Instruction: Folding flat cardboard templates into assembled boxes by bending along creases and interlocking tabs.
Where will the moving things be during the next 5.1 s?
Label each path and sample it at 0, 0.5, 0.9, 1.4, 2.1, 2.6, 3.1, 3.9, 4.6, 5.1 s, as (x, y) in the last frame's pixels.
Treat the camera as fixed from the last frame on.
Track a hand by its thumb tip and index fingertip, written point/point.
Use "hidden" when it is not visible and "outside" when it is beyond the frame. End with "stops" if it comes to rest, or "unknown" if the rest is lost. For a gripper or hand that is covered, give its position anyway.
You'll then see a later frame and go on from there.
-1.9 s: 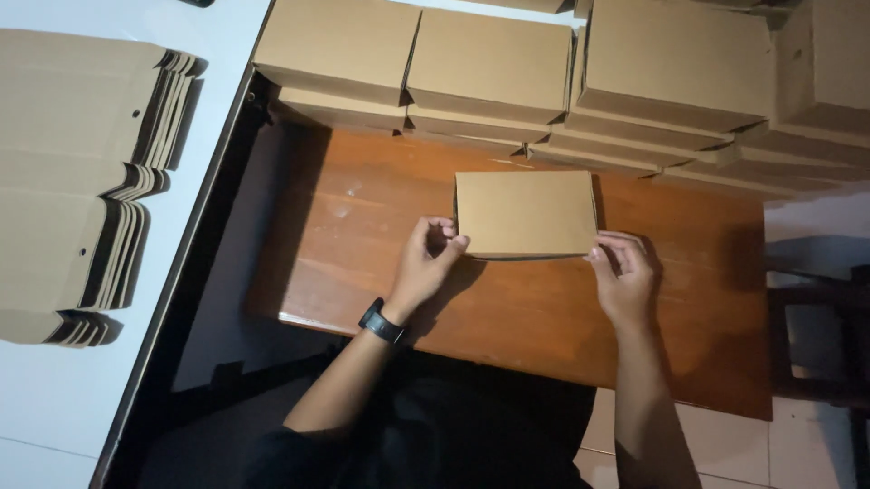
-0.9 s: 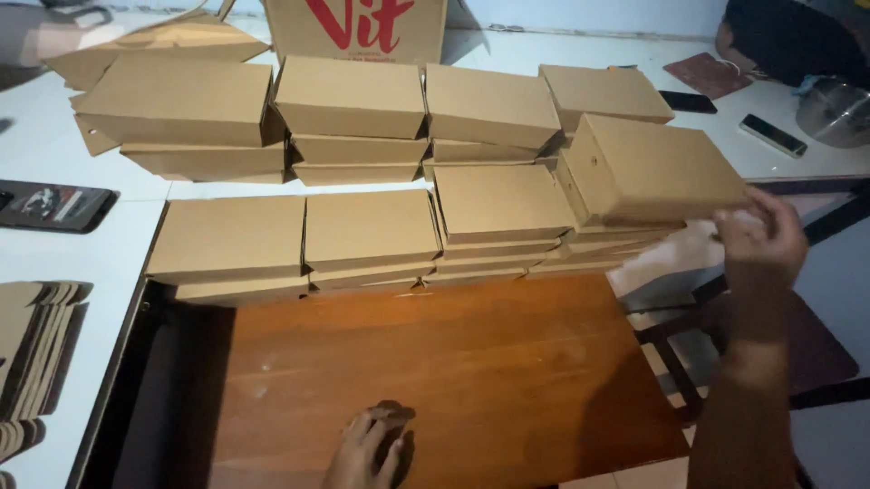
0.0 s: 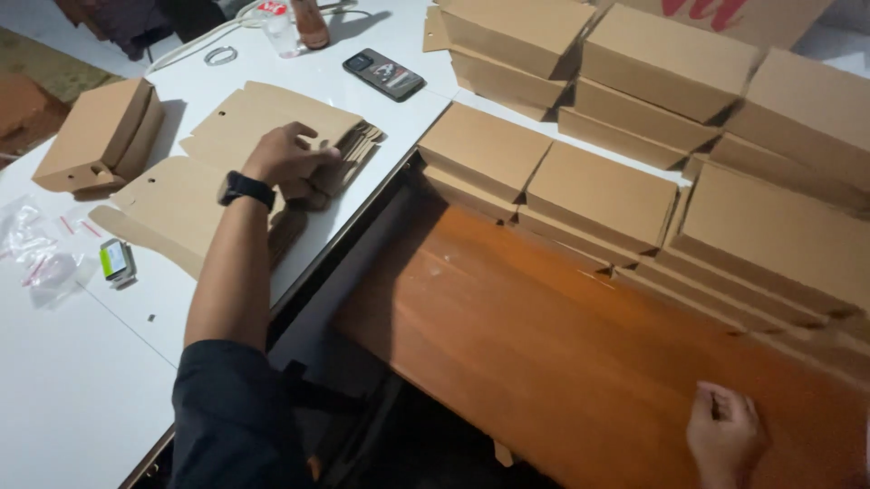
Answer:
flat die-cut cardboard box template: (224, 183) (220, 181) (558, 337) (572, 371) (567, 336) (564, 326) (576, 348) (587, 348) (538, 333) (564, 343)
left hand: (339, 153)/(316, 136) (301, 124)/(301, 136) (575, 430)/(585, 416) outside/(602, 455) (598, 424)/(613, 389) (617, 347)/(629, 322) (622, 361)/(633, 329) (619, 354)/(627, 326) (613, 341)/(621, 315) (616, 346)/(628, 319)
right hand: (711, 393)/(707, 385) (711, 389)/(706, 385) (713, 398)/(707, 388) (693, 421)/(758, 415) (668, 400)/(669, 382) (599, 388)/(618, 359) (645, 344)/(656, 337) (621, 390)/(629, 350) (583, 463)/(593, 426) (600, 399)/(614, 374)

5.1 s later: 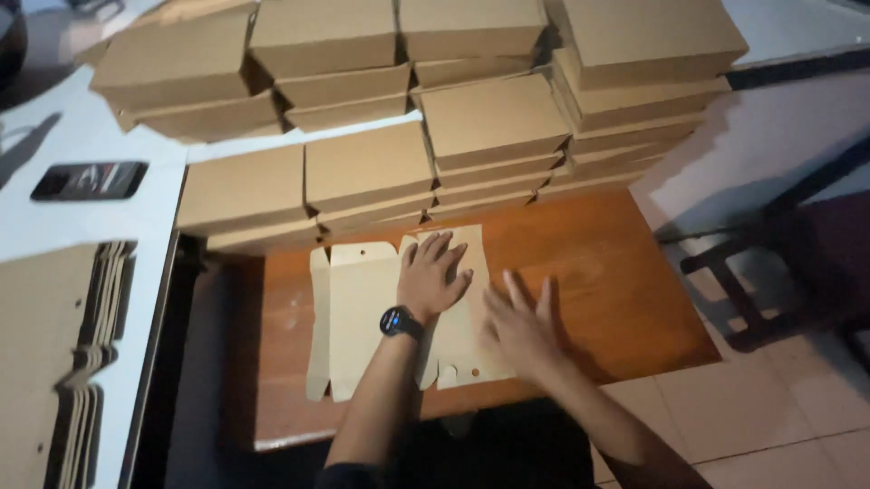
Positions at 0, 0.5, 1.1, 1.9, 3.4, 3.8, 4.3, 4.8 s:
flat die-cut cardboard box template: (405, 312) (408, 309) (403, 308) (494, 302) (454, 305) stops
left hand: (469, 273)/(465, 245) (469, 275)/(465, 246) (463, 280)/(464, 247) (474, 322)/(474, 274) (461, 281)/(465, 259) (462, 281)/(465, 260) (461, 280)/(467, 259) (406, 274)/(394, 243)
right hand: (484, 321)/(482, 294) (474, 274)/(475, 247) (489, 335)/(487, 307) (576, 275)/(583, 270) (485, 290)/(487, 262) (492, 343)/(499, 307) (480, 310)/(489, 281) (413, 338)/(428, 281)

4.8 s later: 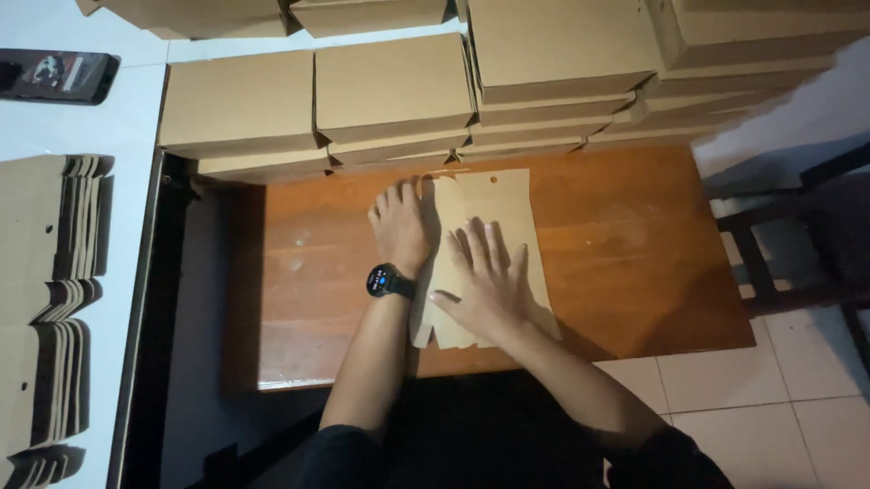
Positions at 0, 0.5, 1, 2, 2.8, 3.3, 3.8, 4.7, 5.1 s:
flat die-cut cardboard box template: (478, 261) (478, 265) (521, 252) (533, 257) (534, 256) (534, 261) (583, 270) (568, 265) (555, 259)
left hand: (426, 220)/(416, 184) (427, 213)/(421, 182) (420, 202)/(413, 186) (470, 226)/(467, 208) (468, 263)/(471, 239) (502, 341)/(513, 298) (547, 327)/(553, 295) (481, 229)/(491, 223) (451, 210)/(433, 186)
right hand: (434, 296)/(454, 234) (467, 282)/(485, 233) (616, 247)/(649, 198) (558, 246)/(554, 240) (522, 268)/(520, 237) (529, 261)/(547, 225) (590, 269)/(621, 223) (495, 314)/(481, 259) (458, 311)/(451, 264)

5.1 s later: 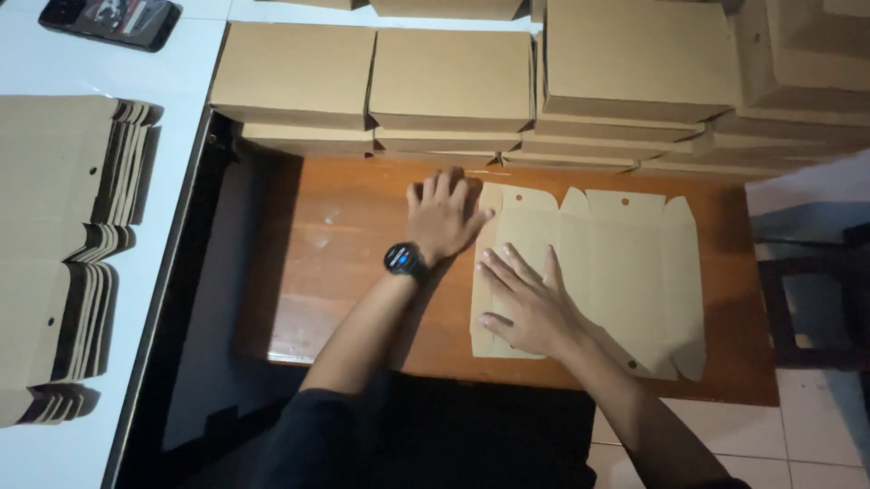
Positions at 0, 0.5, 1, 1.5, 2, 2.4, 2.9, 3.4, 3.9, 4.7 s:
left hand: (487, 212)/(472, 184) (486, 200)/(461, 183) (487, 200)/(462, 182) (486, 197)/(463, 182) (491, 268)/(476, 214) (484, 233)/(467, 190) (462, 223)/(464, 218) (473, 211)/(451, 189) (474, 209)/(462, 200) (489, 212)/(460, 186)
right hand: (479, 316)/(479, 267) (472, 302)/(475, 256) (474, 282)/(468, 248) (478, 402)/(473, 342) (537, 310)/(545, 271) (541, 309)/(550, 275) (481, 246)/(478, 227) (484, 248)/(478, 219) (528, 224)/(530, 196) (537, 238)/(540, 216)

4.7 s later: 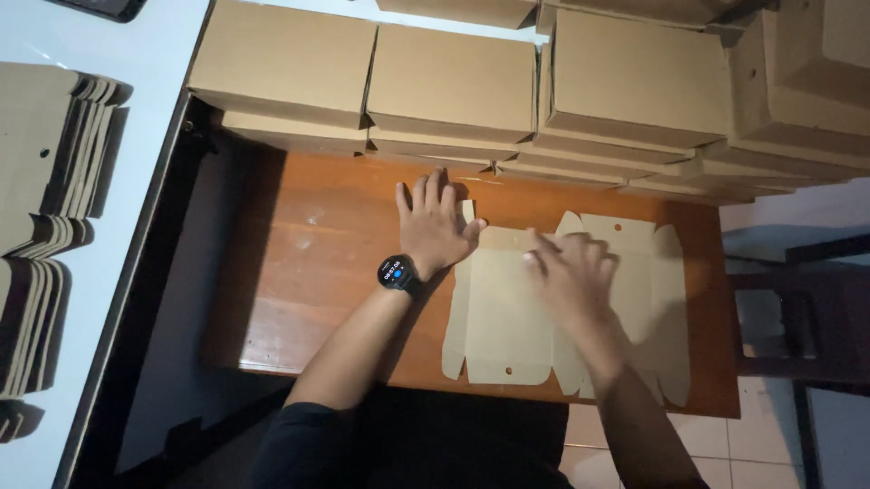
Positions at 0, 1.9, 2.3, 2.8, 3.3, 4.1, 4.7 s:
flat die-cut cardboard box template: (564, 304) (520, 294) (522, 296) (485, 301) (480, 301) (484, 307) (476, 309)
left hand: (483, 224)/(454, 195) (492, 257)/(503, 234) (495, 260)/(502, 240) (454, 263)/(473, 227) (474, 257)/(474, 232) (517, 244)/(500, 202) (509, 240)/(493, 203)
right hand: (531, 254)/(534, 231) (723, 370)/(727, 387) (698, 340)/(695, 351) (656, 311)/(654, 321) (619, 304)/(623, 310) (541, 279)/(544, 283) (546, 282)/(556, 253)

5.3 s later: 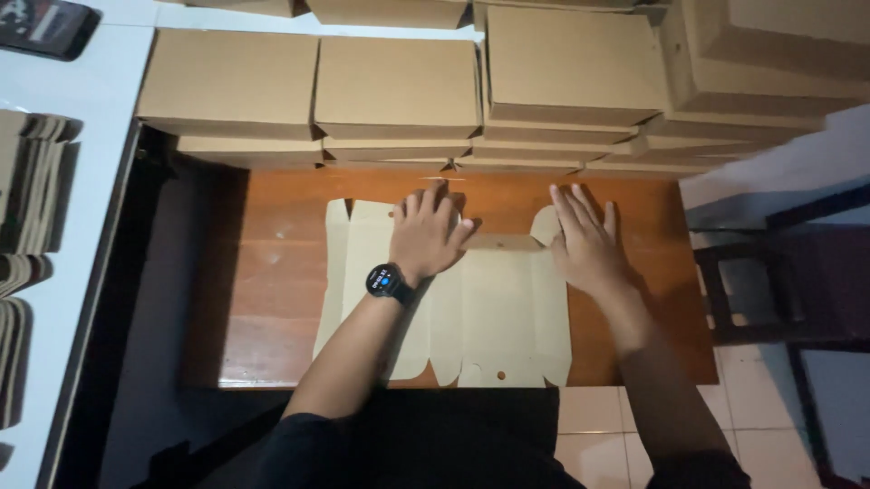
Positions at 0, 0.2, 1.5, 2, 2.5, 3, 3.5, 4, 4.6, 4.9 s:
flat die-cut cardboard box template: (446, 299) (448, 296) (451, 286) (485, 241) (550, 294) (535, 292) (522, 289) (522, 291) (512, 292) (511, 297)
left hand: (472, 224)/(456, 202) (471, 219)/(457, 200) (470, 224)/(465, 216) (407, 215)/(389, 216) (376, 300)/(386, 298) (418, 231)/(418, 197) (408, 224)/(382, 211) (415, 221)/(377, 206) (419, 214)/(405, 200) (429, 221)/(405, 204)
right hand: (556, 238)/(546, 193) (568, 243)/(548, 211) (620, 266)/(629, 244) (553, 308)/(628, 265) (585, 182)/(583, 143) (450, 239)/(449, 226) (436, 252)/(434, 240) (441, 255)/(434, 238) (478, 236)/(471, 208) (461, 287)/(463, 271)

